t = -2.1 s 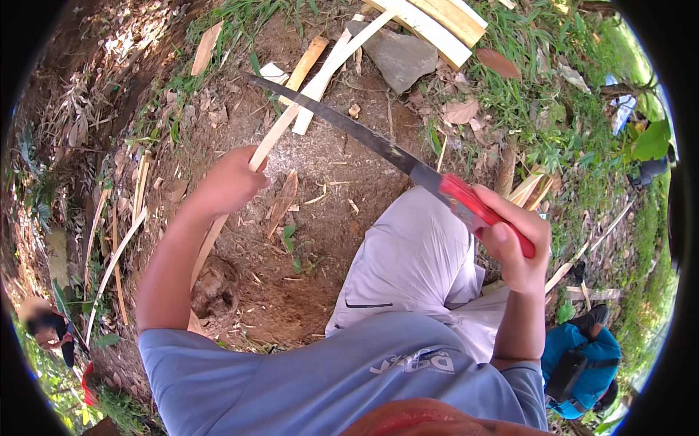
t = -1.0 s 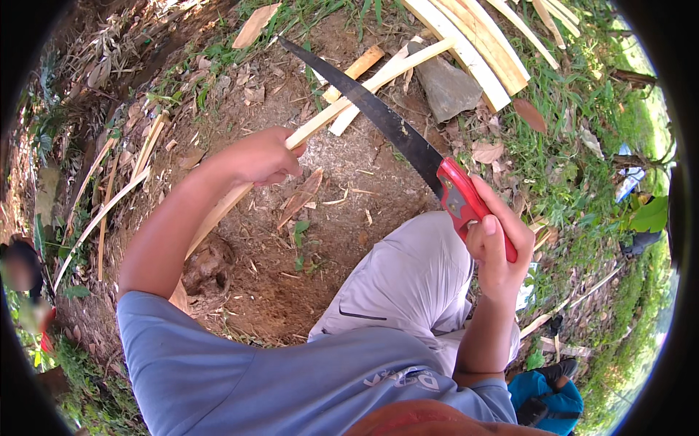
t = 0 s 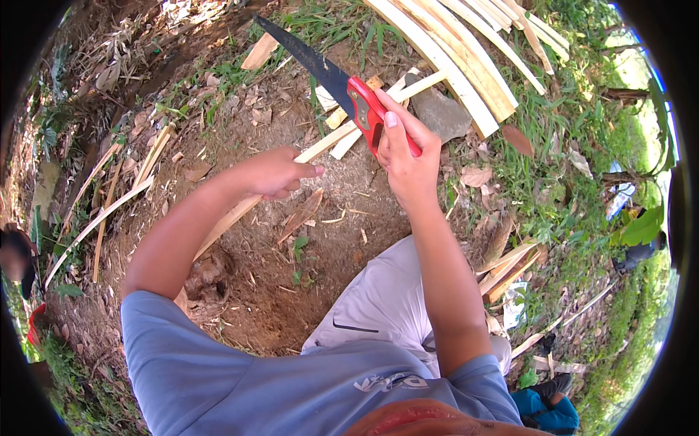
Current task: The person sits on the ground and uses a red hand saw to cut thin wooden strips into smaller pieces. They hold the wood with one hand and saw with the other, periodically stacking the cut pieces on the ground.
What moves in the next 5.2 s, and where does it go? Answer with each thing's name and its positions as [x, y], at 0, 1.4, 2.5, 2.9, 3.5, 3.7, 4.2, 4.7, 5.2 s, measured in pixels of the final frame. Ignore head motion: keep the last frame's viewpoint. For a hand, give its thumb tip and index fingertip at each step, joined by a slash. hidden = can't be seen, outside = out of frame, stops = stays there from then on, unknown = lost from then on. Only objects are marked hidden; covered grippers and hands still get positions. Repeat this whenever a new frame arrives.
red-handled hand saw: [341, 87] [508, 282] [343, 112] [376, 146] [392, 171] [356, 122] [448, 242] [367, 141] [436, 229]
long pale wooden strip: [306, 156] [316, 166] [326, 168] stops
left hand: [324, 172]/[303, 179] [309, 181]/[293, 179] [331, 179]/[314, 142] [332, 174]/[315, 136] [331, 181]/[316, 137] [331, 178]/[315, 135] [328, 178]/[312, 141] [328, 173]/[311, 139] [329, 177]/[311, 153]
right hand: [388, 116]/[377, 98] [535, 375]/[546, 337] [393, 146]/[388, 124] [431, 200]/[425, 173] [436, 231]/[434, 201] [408, 179]/[403, 151] [504, 319]/[503, 289] [418, 206]/[414, 178] [493, 309]/[493, 275]

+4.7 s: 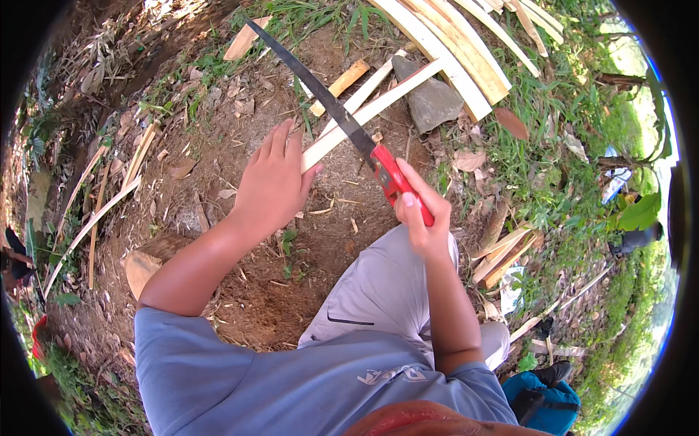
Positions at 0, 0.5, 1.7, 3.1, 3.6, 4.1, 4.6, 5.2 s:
red-handled hand saw: [352, 129] [429, 218] [334, 110] [338, 116] [367, 72] [342, 143] [481, 178] [518, 294]
long pale wooden strip: [308, 158] [310, 160] [316, 162] [298, 155] [306, 162] [309, 189] [311, 185] [319, 175]
left hand: [312, 164]/[293, 129] [313, 168]/[294, 143] [316, 173]/[306, 157] [307, 171]/[289, 166] [317, 177]/[294, 163] [327, 184]/[289, 131] [321, 188]/[291, 139] [338, 170]/[327, 133]
right hand: [408, 194]/[403, 165] [489, 301]/[489, 265] [386, 158]/[379, 129] [371, 172]/[369, 138] [437, 171]/[448, 120] [382, 183]/[385, 159] [514, 270]/[521, 237] [511, 332]/[521, 319]

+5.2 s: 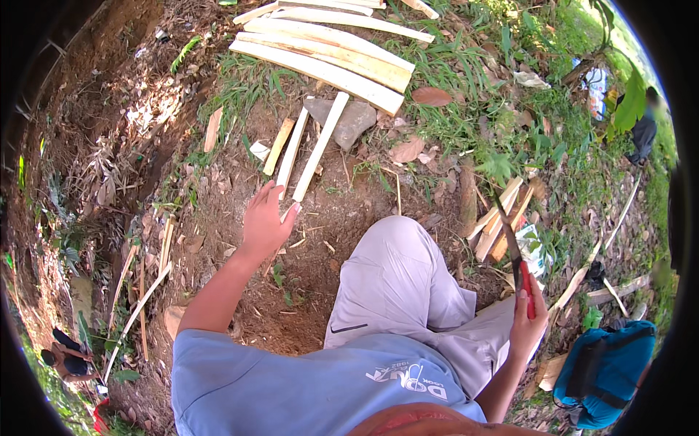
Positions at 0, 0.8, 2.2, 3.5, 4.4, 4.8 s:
red-handled hand saw: [514, 251] [503, 249] [503, 243] [497, 245] [501, 253] [507, 261]
long pale wooden strip: [286, 216] [232, 285] [243, 238] [290, 200] [300, 192] [300, 192]
short pale wooden strip with reddish edge: [321, 145] [327, 139] [324, 93] stops
short pale wooden strip: [292, 150] [292, 150] [292, 150] [292, 150] [273, 110] [270, 120]
left hand: [295, 206]/[278, 183] [318, 161]/[310, 143] [241, 263]/[232, 243] [300, 214]/[279, 193] [277, 130]/[260, 126] [275, 138]/[259, 135]
right hand: [523, 293]/[531, 275] [518, 279]/[521, 261] [516, 265]/[520, 249] [505, 281]/[511, 263] [506, 289]/[513, 268] [506, 285]/[516, 266]

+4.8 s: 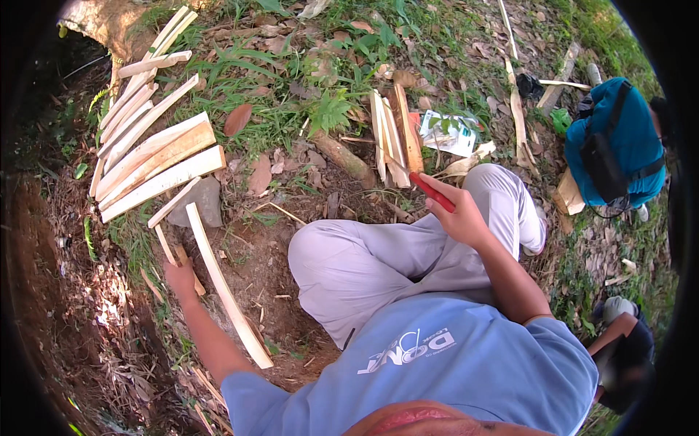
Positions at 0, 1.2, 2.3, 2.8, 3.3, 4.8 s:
red-handled hand saw: [413, 178] [472, 128] stops
short pale wooden strip with reddish edge: [175, 202] [175, 202] [156, 211] [340, 148] [389, 125] [393, 142]
short pale wooden strip: [168, 251] [389, 146] [389, 146] [389, 146] hidden hidden
short orange-brown wood piece: [189, 269] [398, 122] [398, 122] [398, 122] [398, 122] hidden
left hand: [184, 258]/[173, 266] [342, 173]/[332, 168] [139, 230]/[134, 225] [329, 173]/[334, 161] [411, 146]/[395, 123] [386, 205]/[380, 199]
right hand: [432, 198]/[427, 172] [488, 144]/[488, 130] stops

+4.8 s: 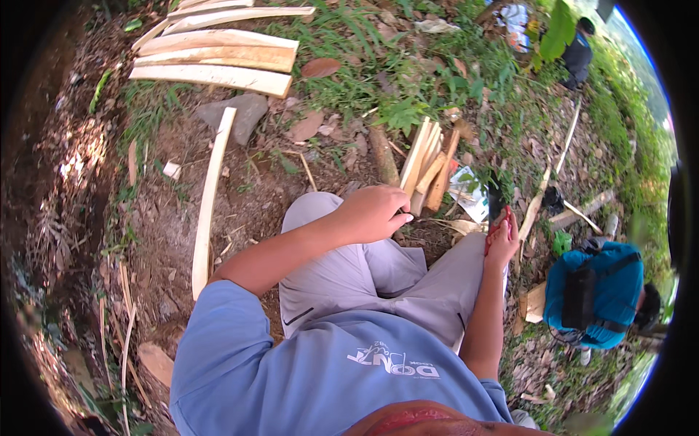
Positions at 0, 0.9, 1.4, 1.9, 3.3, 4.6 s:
red-handled hand saw: [495, 207] [496, 208] [497, 205] [522, 184] [180, 176] [196, 176]
long pale wooden strip: [208, 198] [215, 207] [215, 204] [217, 205] [222, 183] [223, 185]
left hand: [406, 219]/[403, 211] [217, 245]/[199, 237] [215, 235]/[200, 232] [217, 233]/[202, 233] [223, 207]/[204, 198] [217, 214]/[203, 198]
right hand: [504, 221]/[509, 211] [512, 220]/[516, 209] [513, 220]/[518, 210] [540, 207]/[544, 192] [214, 181]/[204, 162] [240, 186]/[227, 170]

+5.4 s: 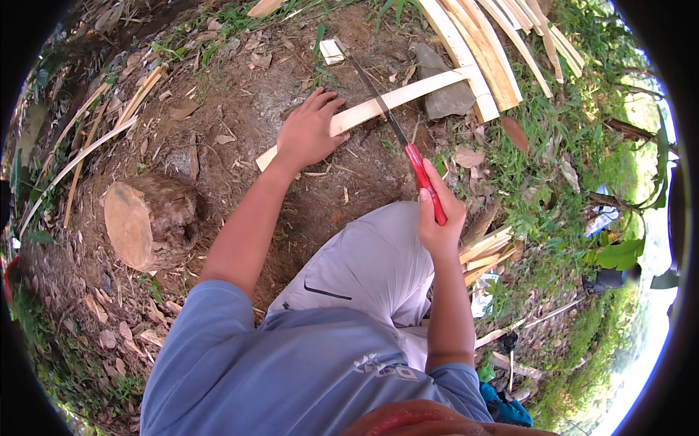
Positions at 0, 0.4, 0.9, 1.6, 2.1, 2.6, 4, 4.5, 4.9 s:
red-handled hand saw: [400, 133] [420, 167] [431, 190] [382, 105] [383, 108] [423, 185] [373, 86] [396, 121] [409, 153]
right hand: [422, 192]/[426, 164] [446, 228]/[450, 201] [460, 264]/[466, 233] [413, 166]/[417, 137] [414, 168]/[416, 140] [448, 253]/[453, 225] [399, 134]/[403, 106] [423, 177]/[425, 151] [435, 214]/[441, 186]

